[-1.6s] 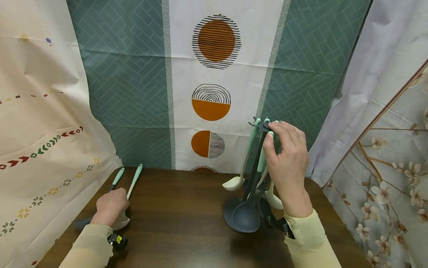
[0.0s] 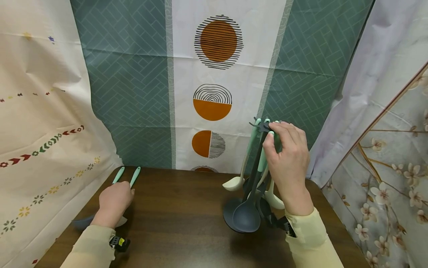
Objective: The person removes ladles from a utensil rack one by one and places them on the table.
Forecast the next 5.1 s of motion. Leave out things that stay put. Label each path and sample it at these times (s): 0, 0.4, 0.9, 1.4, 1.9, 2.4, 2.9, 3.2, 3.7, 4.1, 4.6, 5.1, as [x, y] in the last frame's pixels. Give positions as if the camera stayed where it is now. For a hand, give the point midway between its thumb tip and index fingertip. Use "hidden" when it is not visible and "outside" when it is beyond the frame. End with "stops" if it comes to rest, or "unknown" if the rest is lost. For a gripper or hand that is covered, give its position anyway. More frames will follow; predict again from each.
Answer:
cream ladle with mint handle: [243, 165] [243, 165] [239, 166] [237, 167] [235, 169] [235, 169] [234, 172] [233, 173] [235, 175] [235, 176] [237, 177] [242, 179]
dark grey utensil rack with hanging ladles: [253, 173] [253, 173] [250, 175] [248, 175] stops
left hand: [128, 195] [143, 189] [167, 185] [189, 184] [208, 182] [219, 180] [227, 176] [230, 176] [233, 177] [235, 180] [237, 184] [242, 187]

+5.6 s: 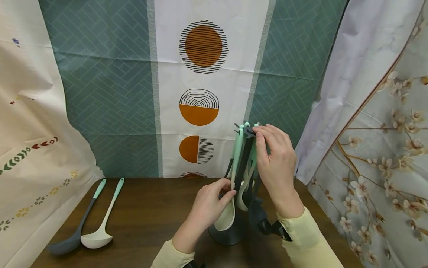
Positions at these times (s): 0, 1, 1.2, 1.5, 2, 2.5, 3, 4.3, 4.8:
cream ladle with mint handle: [233, 184] [231, 184] [230, 184] [229, 184] [226, 183] [224, 184] [219, 186] [183, 184] [172, 183]
left hand: [233, 191] [231, 192] [231, 192] [230, 192] [227, 190] [225, 191] [220, 193] [183, 191] [171, 189]

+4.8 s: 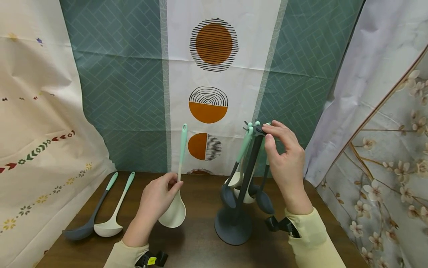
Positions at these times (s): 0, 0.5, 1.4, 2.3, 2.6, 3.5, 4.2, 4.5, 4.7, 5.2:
cream ladle with mint handle: [179, 179] [169, 181] [175, 186] [172, 191] [167, 193] [159, 195] [155, 198] [155, 201] [155, 203] [152, 195]
left hand: [179, 184] [172, 184] [160, 191] [149, 196] [147, 198] [142, 201] [140, 202] [140, 204] [140, 205] [141, 198]

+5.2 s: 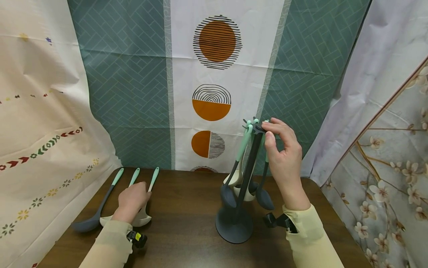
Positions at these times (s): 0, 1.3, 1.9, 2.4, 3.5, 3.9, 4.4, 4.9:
left hand: [145, 194] [180, 175] [201, 174] [216, 175] [229, 178] [230, 180] stops

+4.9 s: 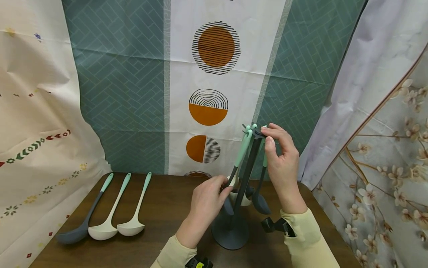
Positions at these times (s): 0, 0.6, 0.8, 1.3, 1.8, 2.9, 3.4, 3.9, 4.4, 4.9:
dark grey ladle with mint handle: [232, 175] [233, 176] [233, 176] [233, 176] [232, 176] [226, 175] [223, 173] [219, 173] [216, 172] [214, 171]
left hand: [229, 188] [230, 189] [230, 190] [230, 189] [230, 189] [222, 186] [218, 184] [215, 183] [212, 183] [211, 182]

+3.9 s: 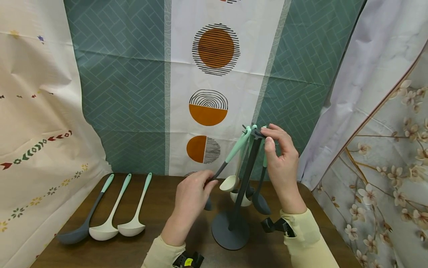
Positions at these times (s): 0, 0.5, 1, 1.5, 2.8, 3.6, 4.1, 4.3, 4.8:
dark grey ladle with mint handle: [219, 172] [216, 171] [214, 171] [211, 170] [209, 171] [196, 172] [192, 173] [190, 174] [182, 175]
left hand: [214, 183] [212, 182] [211, 181] [209, 179] [206, 182] [195, 184] [190, 185] [187, 185] [179, 185]

